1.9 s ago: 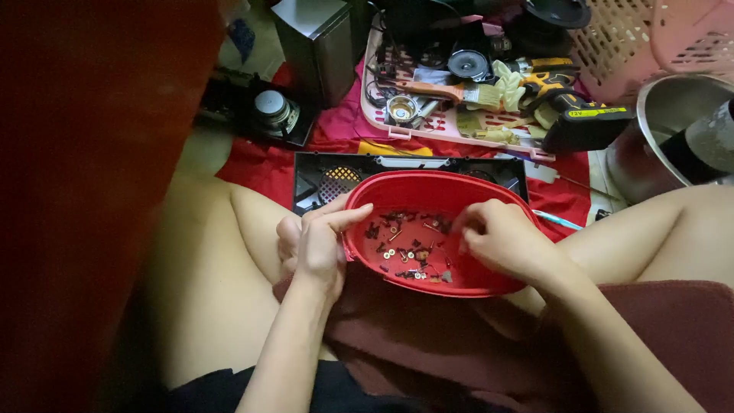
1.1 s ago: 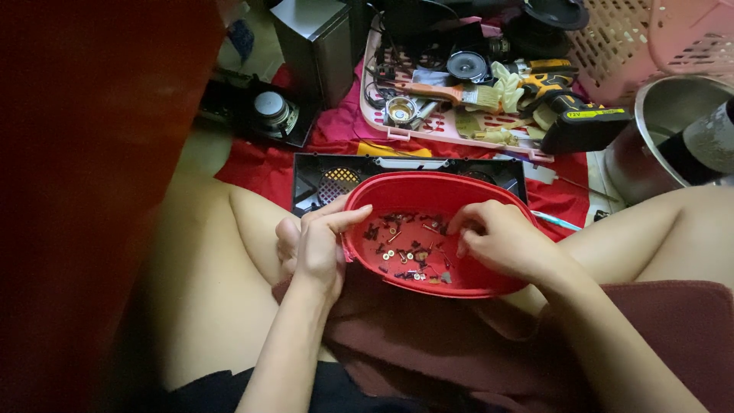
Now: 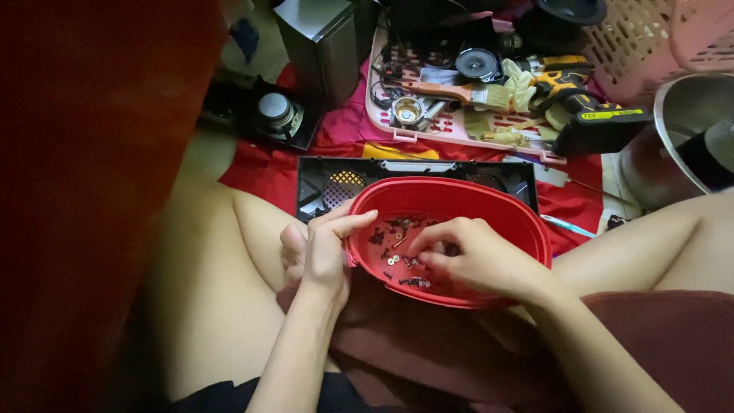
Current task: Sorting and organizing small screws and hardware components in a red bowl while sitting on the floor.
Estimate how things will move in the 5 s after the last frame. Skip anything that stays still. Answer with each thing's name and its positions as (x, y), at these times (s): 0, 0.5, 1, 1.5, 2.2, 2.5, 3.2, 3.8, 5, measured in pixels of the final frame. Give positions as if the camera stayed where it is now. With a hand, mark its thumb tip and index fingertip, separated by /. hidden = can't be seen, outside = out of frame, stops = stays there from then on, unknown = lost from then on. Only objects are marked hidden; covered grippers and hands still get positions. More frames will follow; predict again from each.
red oval plastic bowl: (448, 242) (446, 239) (446, 241) (446, 239) (430, 239) (431, 237) (427, 232) (430, 237) (439, 238)
left hand: (377, 220)/(380, 193) (373, 216)/(375, 190) (373, 219)/(373, 193) (374, 212)/(372, 186) (338, 202)/(339, 192) (339, 204)/(342, 192) (334, 198)/(336, 188) (340, 199)/(340, 191) (364, 202)/(365, 185)
right hand: (424, 258)/(410, 261) (428, 245)/(409, 239) (436, 243)/(411, 244) (434, 236)/(413, 242) (409, 242)/(393, 244) (410, 238)/(394, 239) (410, 236)/(396, 236) (416, 237)/(402, 235) (395, 249)/(375, 240)

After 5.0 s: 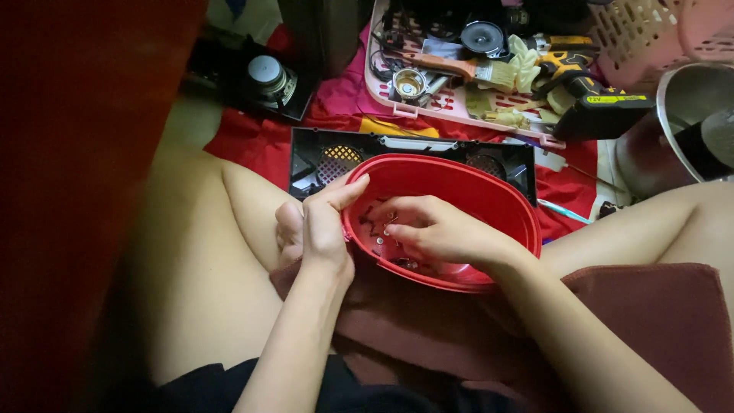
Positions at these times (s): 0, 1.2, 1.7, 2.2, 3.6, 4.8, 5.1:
right hand: (394, 232)/(373, 222) (441, 238)/(418, 237) (420, 229)/(403, 226) (415, 224)/(403, 221) (416, 210)/(406, 208) stops

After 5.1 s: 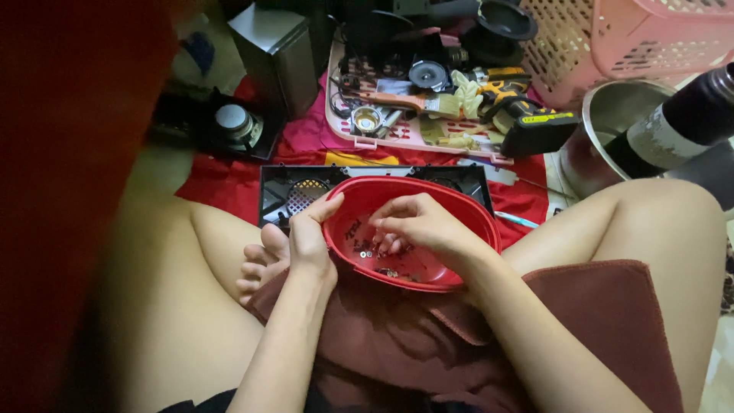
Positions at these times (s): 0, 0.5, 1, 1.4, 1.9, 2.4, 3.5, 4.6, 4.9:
red oval plastic bowl: (412, 233) (409, 234) (393, 234) (391, 233) (392, 233) (391, 234) (390, 234) (395, 234) (398, 234)
left hand: (338, 196)/(337, 183) (338, 195)/(335, 182) (315, 205)/(313, 193) (313, 202)/(313, 192) (315, 202)/(314, 191) (315, 201)/(315, 192) (316, 200)/(315, 187) (322, 201)/(324, 185) (324, 204)/(327, 186)
right hand: (377, 224)/(371, 224) (376, 228)/(366, 229) (376, 230)/(365, 225) (379, 222)/(367, 222) (377, 217)/(369, 225) (376, 218)/(367, 223) (376, 222)/(371, 217) (396, 214)/(384, 231) (410, 240)/(408, 240)

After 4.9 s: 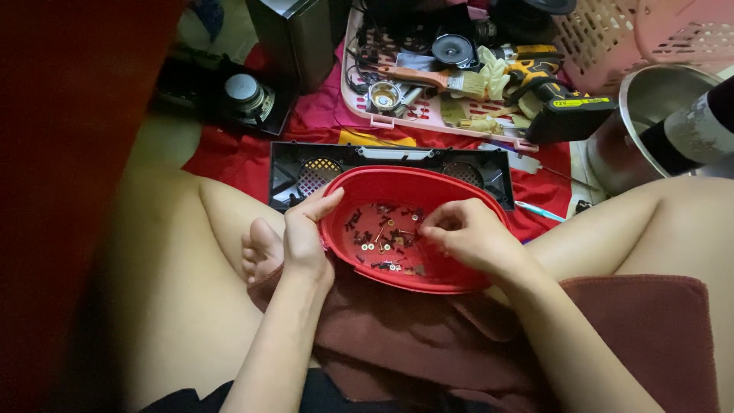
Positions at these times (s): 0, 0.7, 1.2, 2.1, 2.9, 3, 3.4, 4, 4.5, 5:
right hand: (426, 234)/(423, 234) (429, 240)/(420, 235) (424, 249)/(418, 239) (423, 259)/(415, 251) (414, 258)/(410, 248) (405, 247)/(397, 238) (413, 227)/(399, 215) (416, 221)/(407, 215) (431, 233)/(426, 240) (406, 259)/(397, 256)

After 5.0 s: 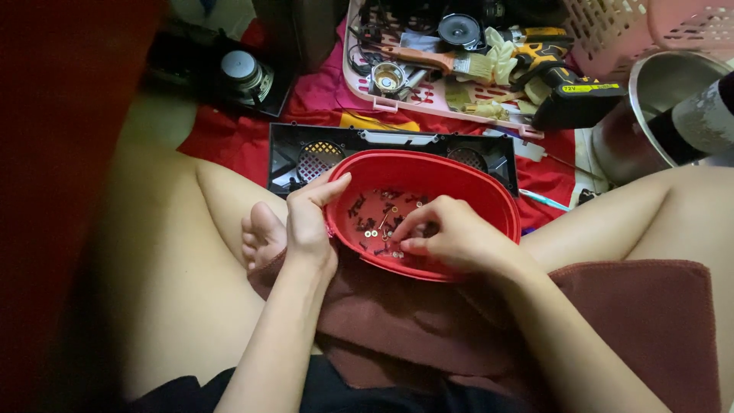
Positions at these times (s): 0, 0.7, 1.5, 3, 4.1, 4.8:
right hand: (408, 248)/(398, 245) (417, 252)/(409, 239) (407, 207)/(400, 205) (440, 233)/(432, 227) (423, 234)/(413, 232) (427, 233)/(405, 229)

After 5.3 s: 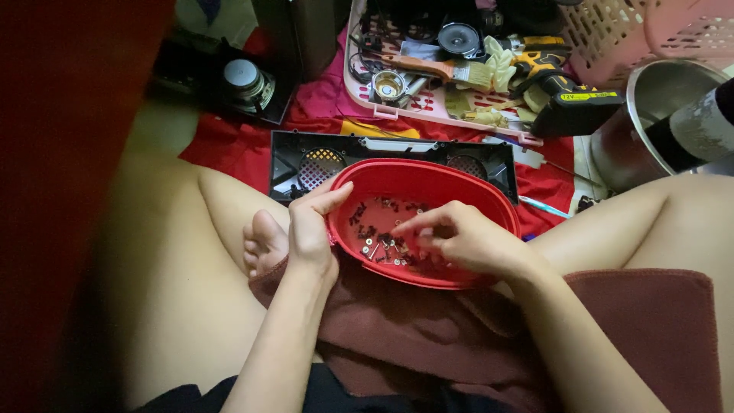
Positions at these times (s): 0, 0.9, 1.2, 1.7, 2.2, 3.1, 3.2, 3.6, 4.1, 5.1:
right hand: (422, 243)/(399, 232) (430, 239)/(405, 224) (449, 231)/(422, 222) (437, 233)/(427, 227) (411, 236)/(409, 233) (424, 226)/(423, 224) (415, 236)/(419, 225) (403, 241)/(402, 235) (410, 240)/(412, 233) (405, 239)/(407, 242)

